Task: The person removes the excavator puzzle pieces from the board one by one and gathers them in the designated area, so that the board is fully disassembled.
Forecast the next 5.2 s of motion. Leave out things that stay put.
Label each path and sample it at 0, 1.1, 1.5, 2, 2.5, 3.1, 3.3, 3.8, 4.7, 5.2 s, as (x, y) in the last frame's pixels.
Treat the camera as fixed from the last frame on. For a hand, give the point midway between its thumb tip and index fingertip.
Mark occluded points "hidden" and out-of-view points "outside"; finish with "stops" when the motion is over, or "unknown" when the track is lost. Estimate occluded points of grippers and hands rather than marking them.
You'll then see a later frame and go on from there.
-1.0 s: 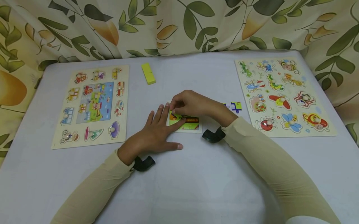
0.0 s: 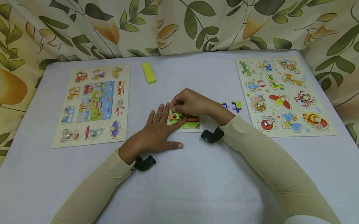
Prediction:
green and orange puzzle piece: (176, 115) (180, 114) (188, 115) (197, 119) (206, 121) (209, 120) stops
right hand: (179, 111) (186, 107) (193, 109) (202, 113) (211, 117) (214, 117) (214, 115) (214, 114) (210, 103) (198, 101)

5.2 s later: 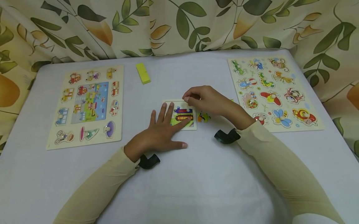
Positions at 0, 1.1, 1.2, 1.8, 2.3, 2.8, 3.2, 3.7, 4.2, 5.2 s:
purple excavator cab puzzle piece: (179, 113) (179, 113) (179, 113) (180, 112) (180, 112) (180, 113) (180, 113) (181, 111) (189, 109) (205, 111)
right hand: (191, 100) (183, 103) (183, 103) (183, 107) (184, 109) (182, 110) (182, 110) (184, 105) (192, 103) (210, 107)

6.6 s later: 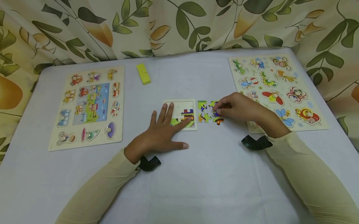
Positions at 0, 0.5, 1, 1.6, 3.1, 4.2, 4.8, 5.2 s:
right hand: (223, 112) (223, 111) (224, 111) (223, 109) (201, 106) (193, 107) (193, 111) (192, 111)

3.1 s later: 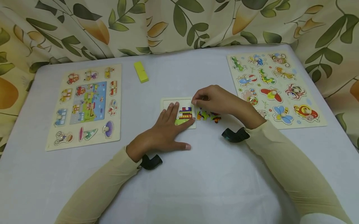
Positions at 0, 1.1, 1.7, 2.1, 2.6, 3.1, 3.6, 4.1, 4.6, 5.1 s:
red and purple striped puzzle piece: (186, 111) (186, 111) (185, 111) (186, 111) (188, 109) (195, 109) (205, 111) (217, 112) (226, 112) (229, 113)
right hand: (200, 104) (191, 106) (191, 109) (191, 109) (193, 107) (200, 106) (210, 108) (221, 110) (231, 110) (234, 111)

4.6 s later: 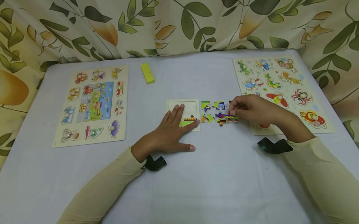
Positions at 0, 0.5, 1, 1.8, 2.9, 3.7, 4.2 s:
right hand: (237, 113) (239, 114) (241, 114) (241, 113) (231, 108) (216, 110) (204, 106)

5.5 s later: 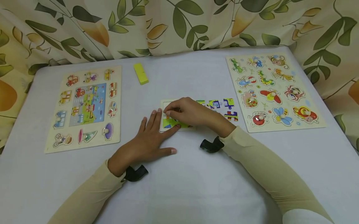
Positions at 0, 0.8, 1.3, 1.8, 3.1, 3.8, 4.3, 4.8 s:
green and blue corner puzzle piece: (168, 123) (167, 123) (168, 123) (169, 121) (196, 122) (202, 130) stops
right hand: (172, 115) (172, 118) (173, 117) (173, 116) (199, 116) (207, 126) (207, 127) (207, 122)

